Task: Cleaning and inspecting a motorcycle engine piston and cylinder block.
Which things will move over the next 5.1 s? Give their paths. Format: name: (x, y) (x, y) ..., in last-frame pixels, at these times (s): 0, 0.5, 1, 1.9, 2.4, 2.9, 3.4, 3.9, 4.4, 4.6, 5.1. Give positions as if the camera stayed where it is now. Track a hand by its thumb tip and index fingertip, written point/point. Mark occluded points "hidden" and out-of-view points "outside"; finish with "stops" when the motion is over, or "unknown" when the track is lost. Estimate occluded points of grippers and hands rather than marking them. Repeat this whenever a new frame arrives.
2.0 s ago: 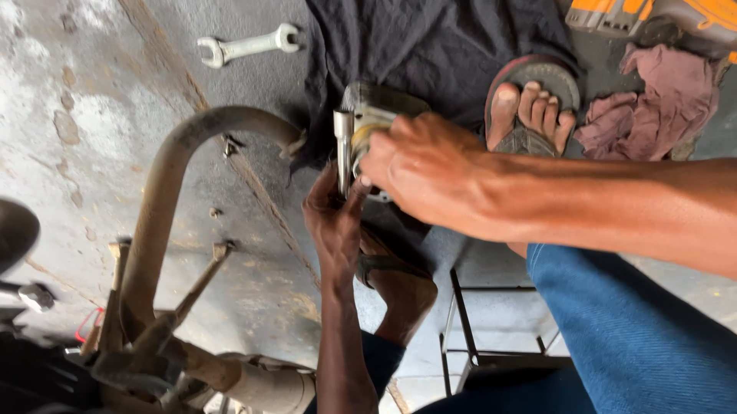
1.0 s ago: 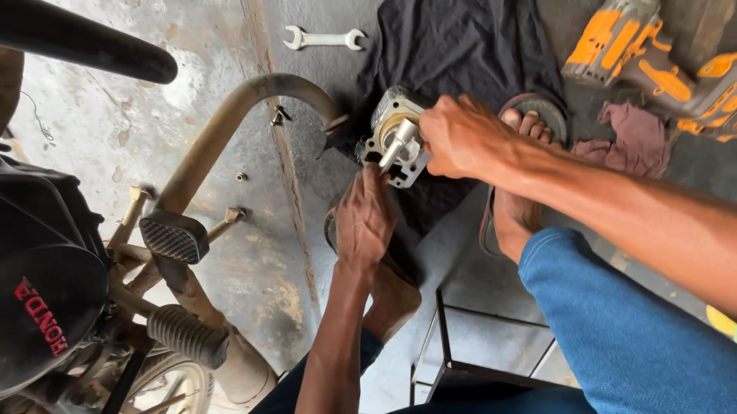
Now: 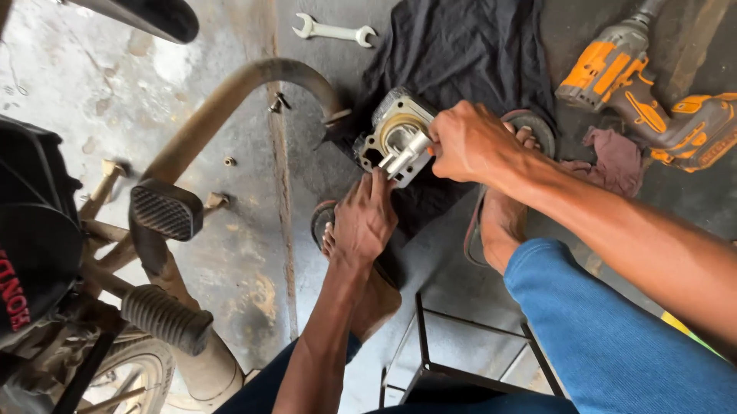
finned engine cylinder block with piston: (396, 136) (396, 136) (396, 136) (396, 136) (396, 136) (417, 125) (407, 129) (407, 129) (406, 113) stops
silver tubular socket wrench: (402, 160) (403, 152) (398, 156) (398, 157) (354, 162) (384, 146) (369, 189) (472, 133) (397, 150) (429, 156) (426, 154)
small green-handled screwdriver: hidden hidden hidden (435, 146) (465, 127) (464, 132) (496, 86) hidden hidden hidden hidden
left hand: (391, 182)/(382, 178) (390, 182)/(385, 182) (385, 183)/(382, 184) (382, 176)/(380, 175) (356, 180)/(360, 181) (432, 162)/(391, 130) (352, 185)/(377, 183) (407, 179)/(383, 158) (427, 152)/(386, 108) stops
right hand: (444, 154)/(443, 146) (447, 154)/(445, 149) (448, 151)/(446, 146) (452, 147)/(453, 145) (457, 127)/(449, 124) (449, 133)/(446, 129) (481, 90)/(483, 89) (502, 180)/(496, 161) (417, 170)/(429, 173) (440, 178)/(447, 174) (432, 176)/(444, 175)

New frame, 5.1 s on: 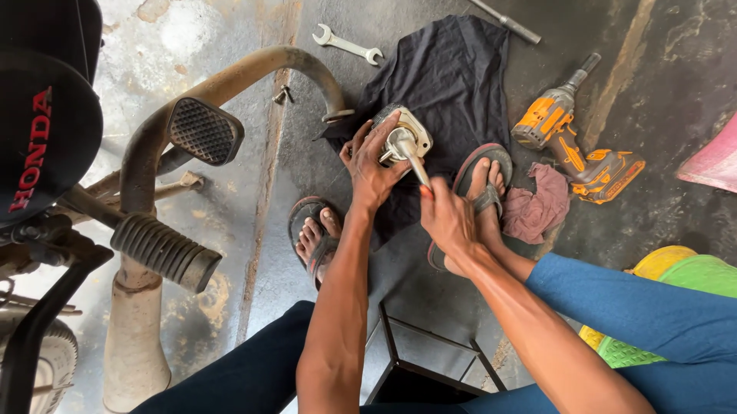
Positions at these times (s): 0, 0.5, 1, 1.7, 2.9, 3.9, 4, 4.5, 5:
silver tubular socket wrench: (419, 170) (421, 167) (417, 160) (413, 144) (422, 142) (452, 123) (447, 124) (416, 138) (442, 115)
right hand: (422, 190)/(431, 191) (426, 185)/(434, 188) (424, 181)/(434, 183) (423, 164)/(432, 166) (432, 168)/(439, 168) (461, 147)/(470, 151) (453, 148)/(463, 151) (427, 157)/(439, 157) (458, 135)/(465, 141)

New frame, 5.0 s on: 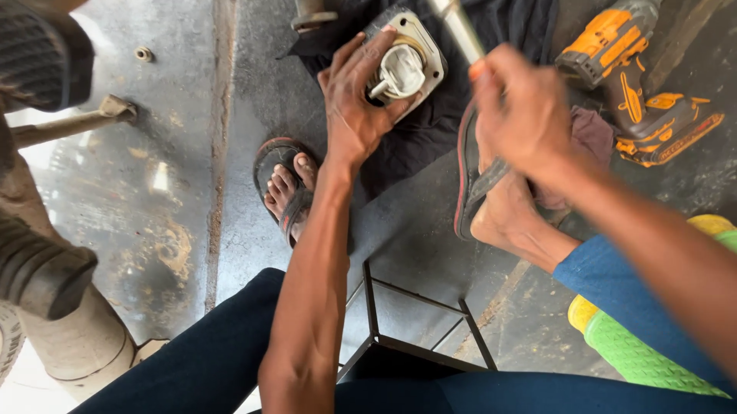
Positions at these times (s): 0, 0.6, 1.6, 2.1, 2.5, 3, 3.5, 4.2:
finned engine cylinder block with piston: (402, 66) (487, 102) (582, 172) (587, 179) (579, 184) (540, 160) (462, 58) (385, 41)
silver tubular socket wrench: (464, 34) (423, 30) (423, 30) (423, 30) (423, 30) (423, 30) (423, 30) (440, 51)
small green-handled screwdriver: hidden hidden outside outside (728, 154) (692, 148) hidden hidden
left hand: (419, 97)/(387, 33) (494, 131)/(451, 35) (579, 233)/(564, 93) (592, 239)/(575, 86) (603, 232)/(563, 84) (539, 201)/(521, 66) (453, 135)/(453, 28) (392, 89)/(367, 25)
right hand: (477, 68)/(484, 77) (481, 43)/(484, 20) (639, 272)/(608, 68) (651, 270)/(612, 74) (662, 265)/(604, 89) (610, 247)/(599, 75) (557, 92)/(540, 29) (447, 89)/(459, 63)

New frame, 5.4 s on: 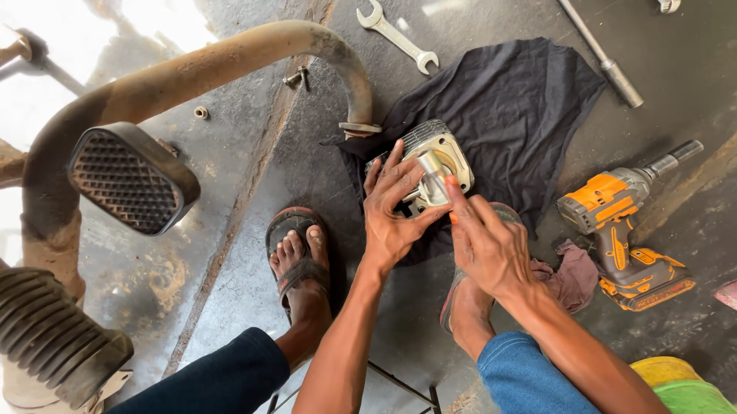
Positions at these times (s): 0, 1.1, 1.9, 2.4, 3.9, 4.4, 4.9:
silver tubular socket wrench: (441, 184) (445, 196) (464, 216) (454, 229) (444, 212) (461, 213) (465, 223)
left hand: (450, 207)/(429, 163) (448, 208)/(431, 165) (445, 213)/(428, 162) (430, 177)/(433, 161) (437, 197)/(419, 150) (439, 195)/(419, 147) (434, 189)/(419, 148)
right hand: (458, 222)/(452, 179) (470, 229)/(459, 186) (476, 237)/(474, 195) (466, 243)/(465, 208) (466, 227)/(459, 189) (472, 223)/(472, 187) (471, 232)/(471, 195)

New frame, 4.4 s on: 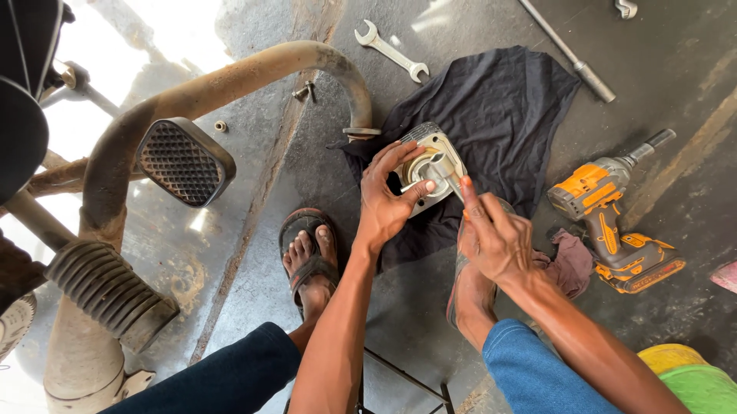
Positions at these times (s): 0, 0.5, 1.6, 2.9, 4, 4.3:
finned engine cylinder block with piston: (431, 164) (429, 165) (429, 166) (432, 178) (545, 262) (553, 261)
silver tubular socket wrench: (455, 184) (461, 192) (449, 181) (570, 116) stops
left hand: (437, 184)/(416, 142) (432, 179)/(416, 143) (421, 163)/(410, 146) (449, 201)/(417, 143) (610, 265)/(532, 193) (600, 290)/(542, 192)
right hand: (470, 210)/(467, 173) (470, 218)/(466, 181) (465, 212)/(461, 173) (458, 193)/(459, 149) (534, 236)/(528, 202) (530, 232)/(529, 201)

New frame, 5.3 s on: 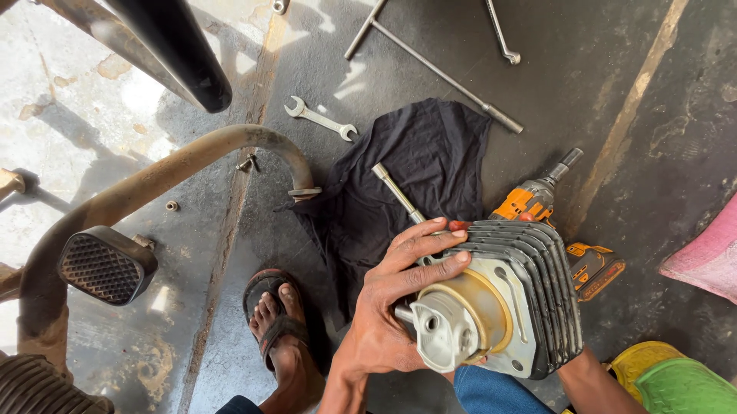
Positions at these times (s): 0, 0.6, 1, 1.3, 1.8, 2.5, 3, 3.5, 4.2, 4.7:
finned engine cylinder block with piston: (501, 299) (454, 263) (424, 250) (364, 226) (376, 213) (394, 197) (393, 196) (395, 198) (393, 206) (424, 223)
silver tubular socket wrench: (400, 194) (400, 194) (400, 194) (400, 194) (428, 192) (394, 221) (394, 219) (399, 212) (424, 161) (424, 161)
left hand: (466, 363)/(460, 266) (477, 346)/(467, 262) (433, 310)/(420, 236) (390, 250)/(352, 213) (394, 241)/(361, 200) (407, 227)/(385, 195) (408, 228)/(387, 195) (406, 229)/(386, 195) (409, 223)/(381, 180) (456, 214)/(394, 184)
right hand: (466, 272)/(466, 249) (460, 253)/(460, 230) (455, 230)/(455, 216) (421, 212)/(440, 203) (441, 223)/(441, 226) (418, 244)/(408, 205) (418, 245)/(407, 208) (423, 240)/(413, 200) (420, 201)/(412, 179) (448, 197)/(435, 201)

